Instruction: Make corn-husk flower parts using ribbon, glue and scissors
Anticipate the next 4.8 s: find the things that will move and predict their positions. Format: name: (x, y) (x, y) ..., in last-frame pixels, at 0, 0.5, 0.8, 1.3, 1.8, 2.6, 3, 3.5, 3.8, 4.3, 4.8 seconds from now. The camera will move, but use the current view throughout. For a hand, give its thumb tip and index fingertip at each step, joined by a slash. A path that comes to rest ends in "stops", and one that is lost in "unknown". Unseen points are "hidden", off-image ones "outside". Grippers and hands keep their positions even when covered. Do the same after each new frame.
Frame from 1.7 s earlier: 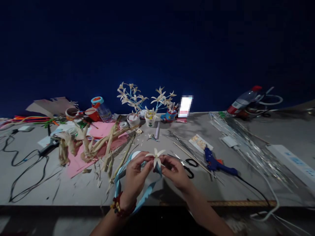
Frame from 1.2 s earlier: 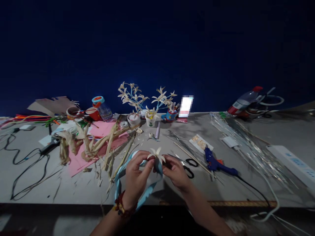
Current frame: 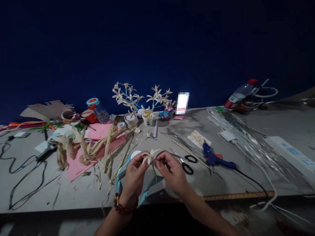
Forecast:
light blue ribbon: (145, 194) (151, 192) (151, 192) (150, 190) (123, 183) (124, 183) (124, 183) (152, 182) (153, 183) stops
left hand: (151, 158)/(151, 158) (152, 159)/(151, 162) (152, 162)/(151, 163) (152, 162)/(152, 163) (154, 162)/(154, 162) (155, 165)/(157, 163) (155, 164)/(157, 164) (156, 163)/(158, 165) (154, 162)/(156, 162) (152, 161)/(151, 166) (153, 162)/(149, 160)
right hand: (155, 161)/(156, 165) (156, 162)/(155, 163) (156, 161)/(157, 164) (156, 161)/(160, 164) (155, 161)/(158, 165) (155, 161)/(158, 167) (157, 161)/(162, 169) (154, 162)/(157, 165) (152, 163)/(154, 164) (153, 165)/(155, 168) (155, 163)/(156, 168)

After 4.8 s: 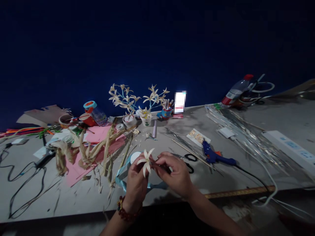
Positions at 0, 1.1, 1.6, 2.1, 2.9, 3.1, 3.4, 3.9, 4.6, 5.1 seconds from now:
cream corn-husk flower on a stem: (147, 161) (147, 162) (148, 163) (147, 163) (149, 163) (149, 163) (148, 163) (150, 167) (150, 164) (150, 167)
light blue ribbon: (154, 186) (153, 187) (154, 185) (153, 188) (154, 193) (154, 193) (153, 193) (154, 193) (150, 191) (153, 195)
left hand: (151, 164)/(148, 161) (149, 166)/(149, 165) (149, 168)/(150, 167) (150, 168)/(150, 169) (150, 166)/(148, 167) (151, 167)/(148, 168) (151, 167)/(149, 168) (152, 171)/(152, 171) (152, 168)/(151, 167) (153, 173)/(152, 168)
right hand: (154, 165)/(155, 170) (151, 169)/(154, 170) (153, 171)/(155, 174) (155, 169)/(153, 171) (152, 170)/(157, 174) (152, 172)/(157, 172) (154, 170)/(158, 172) (153, 180)/(157, 179) (154, 173)/(156, 175) (155, 174)/(158, 175)

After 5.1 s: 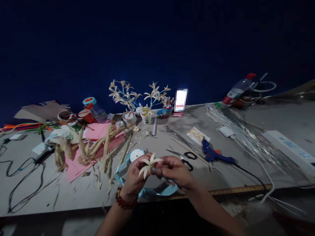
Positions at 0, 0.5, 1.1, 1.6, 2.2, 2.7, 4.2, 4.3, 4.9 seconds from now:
cream corn-husk flower on a stem: (150, 165) (150, 158) (146, 160) (148, 163) (147, 162) (148, 163) (148, 159) stops
light blue ribbon: (153, 191) (152, 188) (153, 189) (154, 189) (154, 190) (153, 186) (152, 186) (152, 186) (150, 183)
left hand: (153, 170)/(152, 166) (152, 163)/(150, 160) (149, 164)/(145, 157) (150, 168)/(149, 166) (150, 168)/(148, 163) (151, 168)/(150, 167) (151, 163)/(147, 164) (151, 163)/(147, 166) (151, 164)/(147, 159)
right hand: (155, 171)/(158, 172) (156, 164)/(157, 167) (153, 166)/(154, 169) (154, 171)/(159, 173) (152, 170)/(155, 173) (152, 172)/(156, 174) (153, 166)/(156, 169) (153, 168)/(156, 169) (155, 168)/(157, 171)

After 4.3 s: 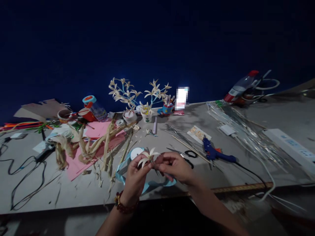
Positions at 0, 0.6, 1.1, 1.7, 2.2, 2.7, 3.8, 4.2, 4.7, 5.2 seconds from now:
light blue ribbon: (153, 185) (151, 181) (152, 188) (150, 181) (152, 183) (153, 183) (152, 184) (152, 188) (153, 182) (152, 179)
left hand: (152, 162)/(148, 164) (152, 162)/(148, 158) (152, 164)/(149, 164) (152, 163)/(148, 164) (150, 162)/(147, 164) (154, 165)/(149, 162) stops

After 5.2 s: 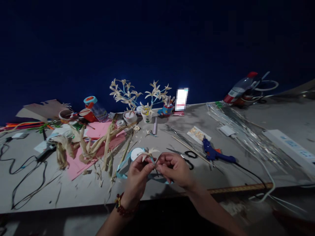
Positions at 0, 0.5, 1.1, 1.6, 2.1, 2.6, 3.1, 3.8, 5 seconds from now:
light blue ribbon: (153, 178) (152, 188) (120, 177) (119, 177) (151, 182) (150, 184) (151, 182) (149, 180) (147, 185)

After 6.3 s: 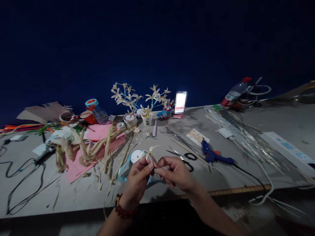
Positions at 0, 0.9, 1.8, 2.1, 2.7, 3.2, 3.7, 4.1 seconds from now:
light blue ribbon: (149, 181) (150, 191) (149, 191) (150, 188) (148, 191) (150, 193) (150, 190) (151, 191)

